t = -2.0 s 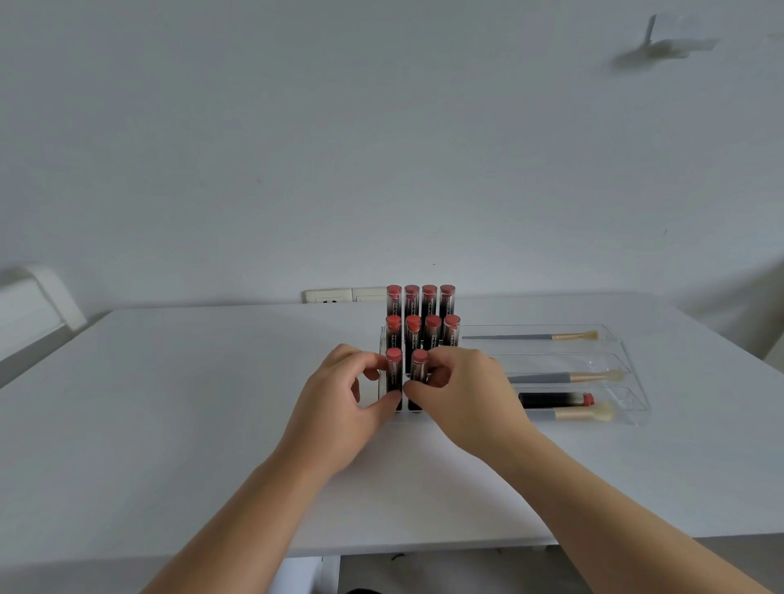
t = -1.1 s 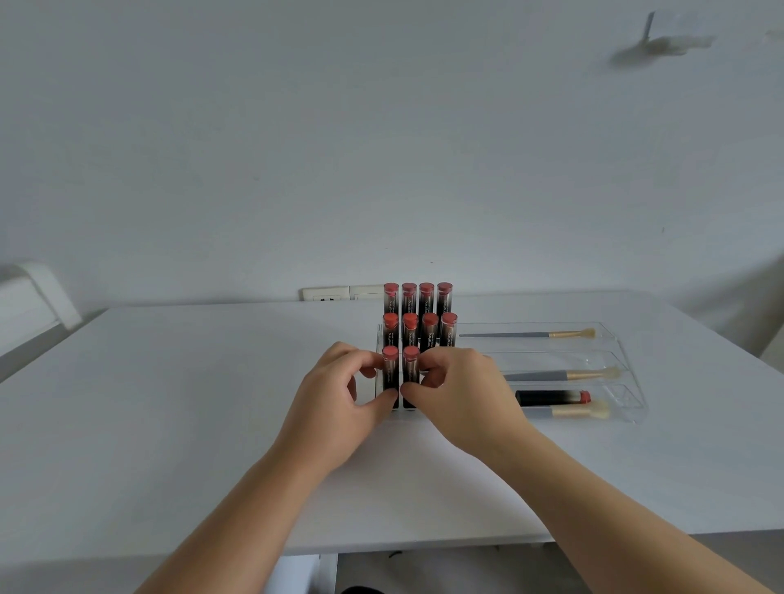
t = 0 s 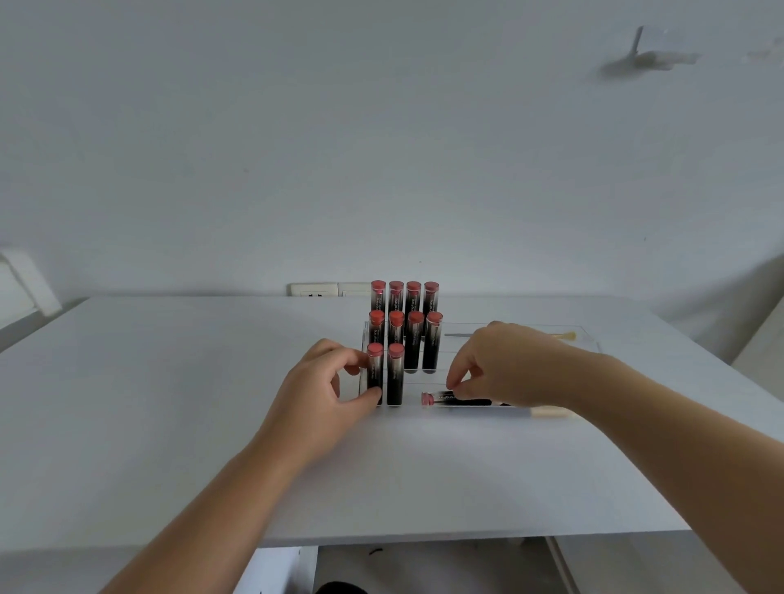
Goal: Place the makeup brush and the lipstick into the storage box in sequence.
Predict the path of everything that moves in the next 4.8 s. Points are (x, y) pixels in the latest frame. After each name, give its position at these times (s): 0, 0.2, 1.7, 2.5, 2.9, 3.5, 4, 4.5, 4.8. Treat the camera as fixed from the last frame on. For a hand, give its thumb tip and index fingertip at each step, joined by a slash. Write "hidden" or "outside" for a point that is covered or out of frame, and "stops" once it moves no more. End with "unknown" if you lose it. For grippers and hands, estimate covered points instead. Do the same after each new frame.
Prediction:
black lipstick with coral cap: (457, 399) (457, 399) (497, 378) (418, 376) stops
black lipstick with coral cap: (534, 397) (534, 397) (534, 397) hidden hidden hidden hidden (566, 398) (567, 393)
right hand: (449, 385)/(446, 387) (447, 393)/(445, 389) (471, 372)/(472, 378) (420, 354)/(421, 359) (415, 350)/(417, 355) (413, 350)/(419, 355) (449, 337)/(454, 346) (533, 389)/(513, 401) (544, 392)/(524, 390)

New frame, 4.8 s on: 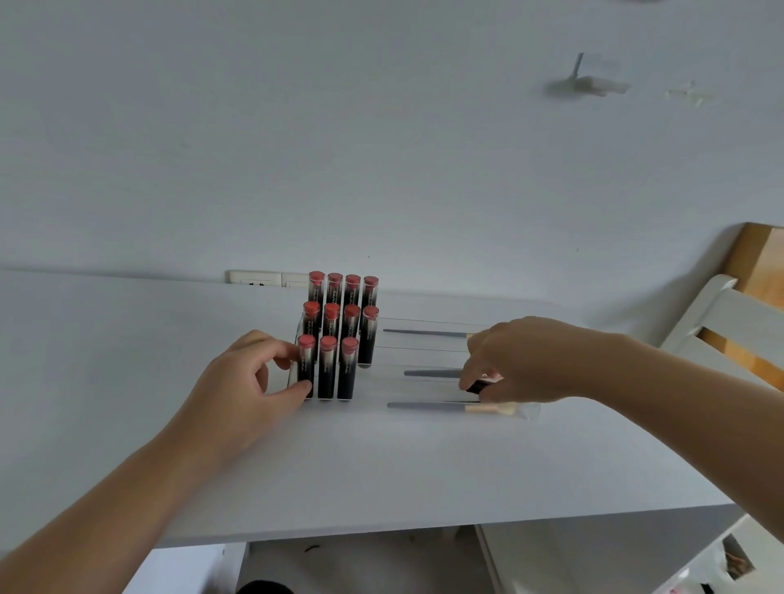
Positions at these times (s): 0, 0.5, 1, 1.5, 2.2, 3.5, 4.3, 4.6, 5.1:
black lipstick with coral cap: (489, 389) (518, 379) (540, 382) (545, 397) (473, 352) (415, 358) (373, 375) stops
right hand: (471, 388)/(453, 386) (506, 368)/(491, 366) (538, 376)/(522, 366) (561, 398)/(541, 390) (470, 363)/(456, 360) (405, 348)/(399, 346) (371, 370)/(373, 358) (369, 368)/(369, 349) (370, 370)/(374, 351)

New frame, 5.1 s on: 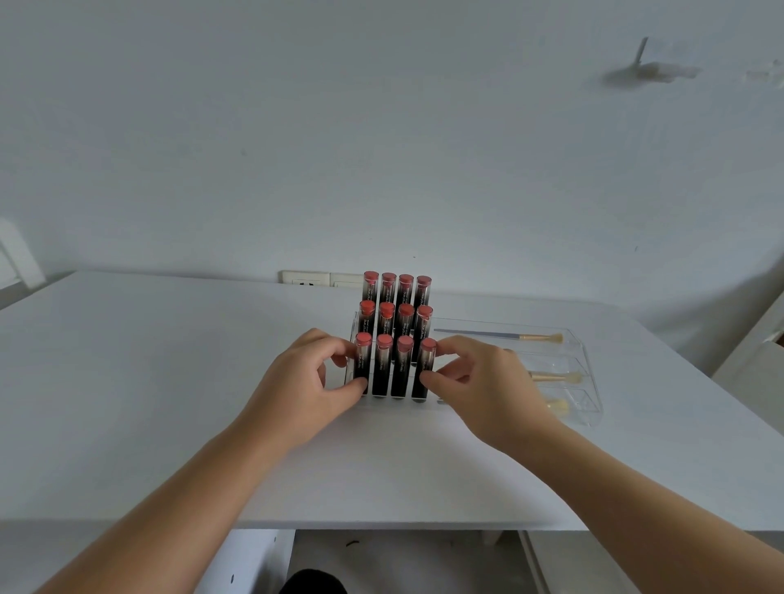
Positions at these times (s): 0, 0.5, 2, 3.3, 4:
clear acrylic storage box: (470, 364) (470, 364) (470, 364) (470, 364) (450, 349)
left hand: (363, 382)/(361, 366) (364, 381)/(362, 366) (361, 382)/(359, 368) (374, 399)/(361, 341) (358, 381)/(348, 334)
right hand: (424, 369)/(426, 350) (424, 368)/(423, 352) (494, 403)/(479, 384) (592, 355)/(586, 339) (561, 361)/(543, 361)

